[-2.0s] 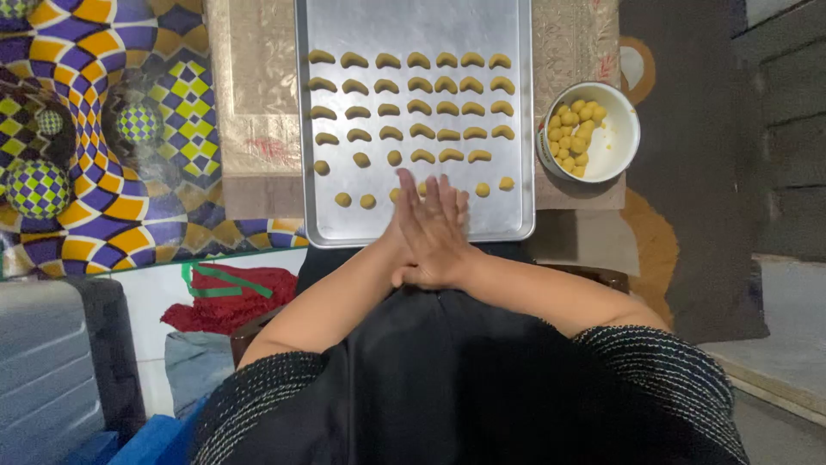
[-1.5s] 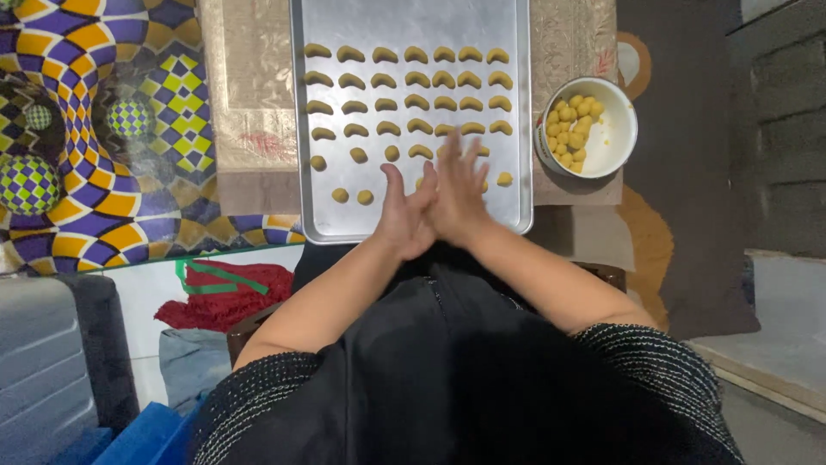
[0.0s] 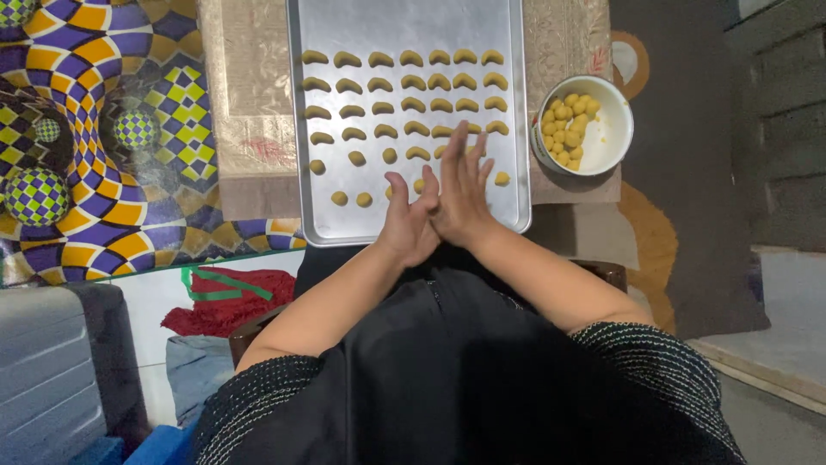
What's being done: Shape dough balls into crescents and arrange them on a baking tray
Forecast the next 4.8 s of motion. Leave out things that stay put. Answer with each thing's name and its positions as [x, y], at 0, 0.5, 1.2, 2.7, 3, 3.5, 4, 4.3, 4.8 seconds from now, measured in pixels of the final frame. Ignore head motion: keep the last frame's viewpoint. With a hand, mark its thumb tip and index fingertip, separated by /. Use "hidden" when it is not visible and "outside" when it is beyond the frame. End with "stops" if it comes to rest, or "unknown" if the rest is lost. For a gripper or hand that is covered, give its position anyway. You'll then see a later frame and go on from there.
yellow dough piece: hidden [430, 215] [430, 217] hidden hidden [449, 210] [446, 213] [448, 212] [439, 209]
left hand: [377, 176]/[436, 161] [386, 174]/[451, 176] [385, 170]/[460, 169] [444, 186]/[429, 166] [441, 186]/[428, 165] [435, 183]/[423, 160] [434, 167]/[440, 156] [430, 166]/[433, 159] [415, 164]/[419, 156]
right hand: [422, 203]/[457, 128] [407, 222]/[449, 140] [418, 209]/[454, 133] [443, 221]/[448, 228] [441, 225]/[445, 225] [444, 215]/[437, 206] [436, 216]/[439, 208] [436, 216]/[439, 213] [434, 214]/[434, 201]

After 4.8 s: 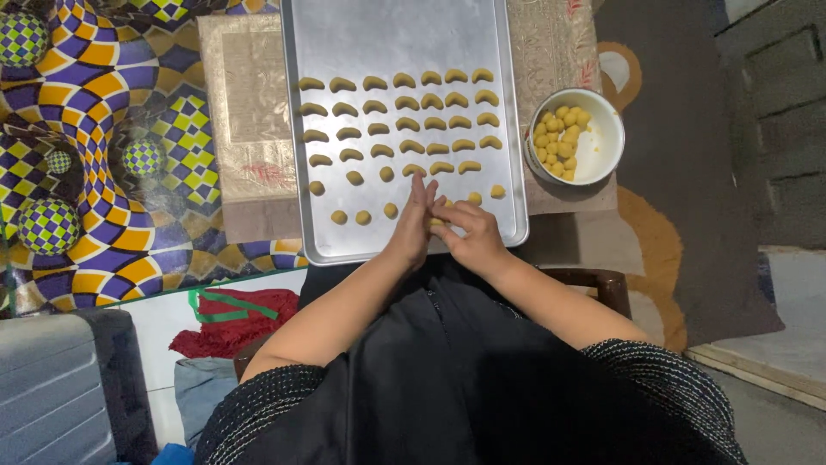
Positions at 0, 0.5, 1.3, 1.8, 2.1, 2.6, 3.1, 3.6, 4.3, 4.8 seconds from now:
yellow dough piece: [436, 222] [440, 214] [435, 223] [439, 218] [441, 212] [439, 214] [437, 218] [439, 214] [452, 205] [449, 221]
left hand: [410, 179]/[415, 172] [422, 191]/[444, 190] [435, 206]/[446, 195] [440, 205]/[445, 190] [432, 198]/[443, 186] [420, 189]/[442, 191] [436, 204]/[444, 195] [420, 189]/[441, 193] [402, 182]/[407, 171] [352, 195]/[344, 181]
right hand: [432, 227]/[431, 215] [439, 219]/[437, 204] [440, 220]/[437, 216] [442, 222]/[440, 213] [442, 225]/[444, 200] [443, 221]/[443, 208] [443, 225]/[440, 212] [443, 222]/[441, 209] [452, 213]/[453, 200] [450, 231]/[453, 218]

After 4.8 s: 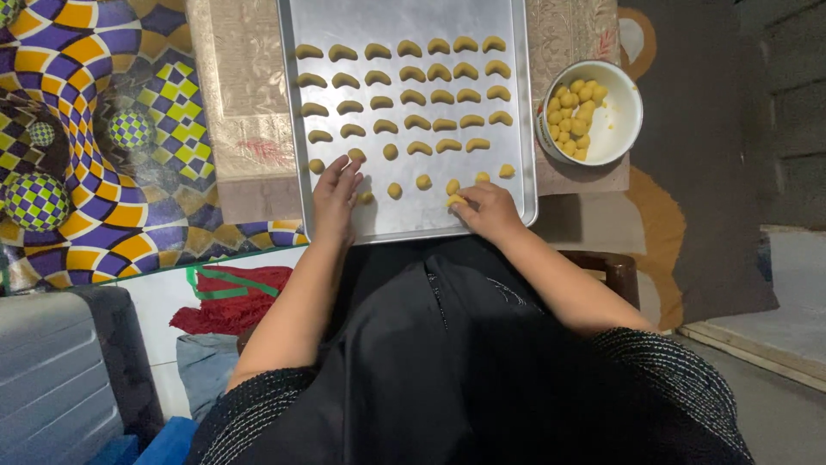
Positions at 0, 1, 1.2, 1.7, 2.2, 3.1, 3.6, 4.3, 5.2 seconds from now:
yellow dough piece: [456, 200] [509, 148] [503, 138] [510, 143] stops
yellow dough piece: [507, 171] [507, 171] [507, 171] [508, 168] [440, 207] hidden hidden hidden hidden
left hand: [352, 171]/[343, 156] [392, 188]/[387, 172] [392, 189]/[387, 173] [394, 190]/[386, 174] [413, 156]/[445, 168] [403, 156]/[466, 174] [403, 153]/[459, 148] [399, 151]/[455, 150] [392, 164]/[461, 159]
right hand: [454, 209]/[458, 195] [503, 152]/[507, 145] [497, 142]/[500, 134] [497, 160]/[508, 157] [423, 213]/[427, 195] [445, 170]/[477, 117] [436, 198]/[458, 135] [402, 243]/[442, 155] [415, 206]/[463, 131]

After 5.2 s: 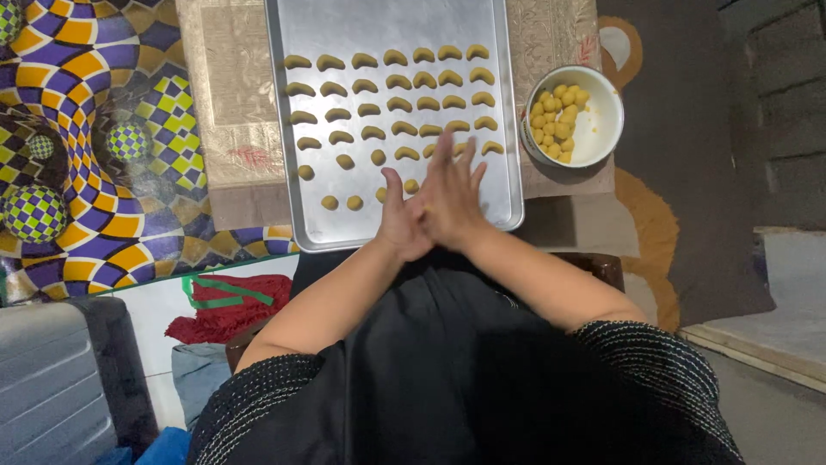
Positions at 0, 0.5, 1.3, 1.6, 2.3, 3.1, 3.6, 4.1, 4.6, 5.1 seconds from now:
yellow dough piece: hidden [425, 200] [450, 203] [501, 187] [489, 183] stops
yellow dough piece: [469, 181] [469, 181] [469, 181] [469, 181] [469, 181] [439, 186] hidden hidden hidden hidden
left hand: [376, 168]/[445, 163] [370, 167]/[421, 159] [410, 168]/[399, 160] [385, 158]/[387, 154] [392, 169]/[391, 167] [398, 164]/[408, 165] [364, 153]/[417, 156] [377, 165]/[448, 169] [382, 179]/[432, 165] [370, 164]/[419, 158]
right hand: [400, 209]/[446, 136] [423, 212]/[424, 196] [451, 209]/[448, 197] [501, 192]/[503, 181] [487, 186]/[490, 179] [432, 195]/[436, 177] [378, 267]/[392, 177] [428, 200]/[434, 130] [413, 186]/[432, 138] [403, 225]/[415, 153]

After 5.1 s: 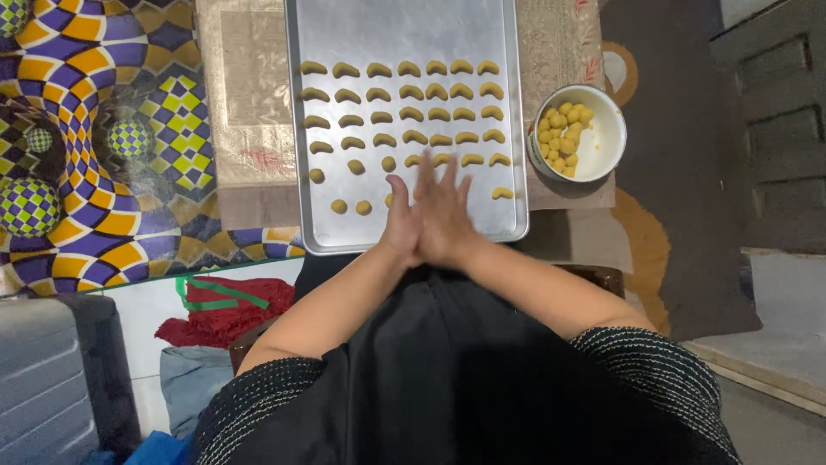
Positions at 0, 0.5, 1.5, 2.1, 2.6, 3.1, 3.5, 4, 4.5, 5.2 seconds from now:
yellow dough piece: hidden hidden [426, 204] [478, 218] [523, 215] [521, 216] [489, 227] [491, 225] [496, 226] [493, 215]
left hand: [383, 168]/[429, 165] [386, 179]/[447, 174] [380, 171]/[425, 176] [401, 178]/[429, 192] [405, 180]/[430, 192] [403, 178]/[429, 190] [404, 179]/[429, 189] [402, 179]/[430, 190] [400, 178]/[426, 189] [395, 179]/[417, 186]
right hand: [410, 229]/[425, 160] [421, 182]/[456, 132] [422, 232]/[415, 205] [471, 224]/[473, 216] [519, 222]/[522, 212] [517, 223]/[520, 214] [489, 228]/[490, 222] [496, 231]/[498, 226] [509, 225]/[510, 213] [490, 223]/[495, 215]

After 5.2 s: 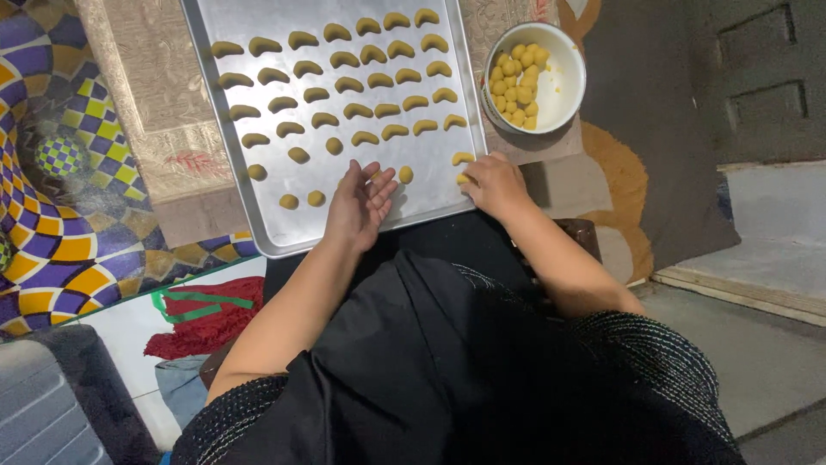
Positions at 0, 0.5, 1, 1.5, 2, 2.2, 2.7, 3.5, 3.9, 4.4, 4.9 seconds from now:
yellow dough piece: [463, 180] [459, 180] [381, 197] [394, 208] hidden hidden hidden [401, 207] [453, 184] [469, 182] [476, 180]
left hand: [349, 161]/[376, 164] [356, 162]/[378, 163] [368, 156]/[404, 155] [332, 161]/[388, 168] [329, 175]/[388, 148] [328, 179]/[386, 144] [330, 160]/[391, 127] [365, 158]/[369, 132] [373, 168]/[358, 139] [298, 192]/[280, 170] [320, 184]/[309, 162]
right hand: [461, 189]/[465, 179] [465, 185]/[467, 175] [379, 212]/[380, 194] [368, 222]/[373, 143] [363, 233]/[382, 138] [367, 163]/[407, 103] [358, 231]/[386, 135] [403, 215]/[398, 203] [451, 189]/[455, 180] [470, 189]/[473, 174] [475, 178]/[484, 159]

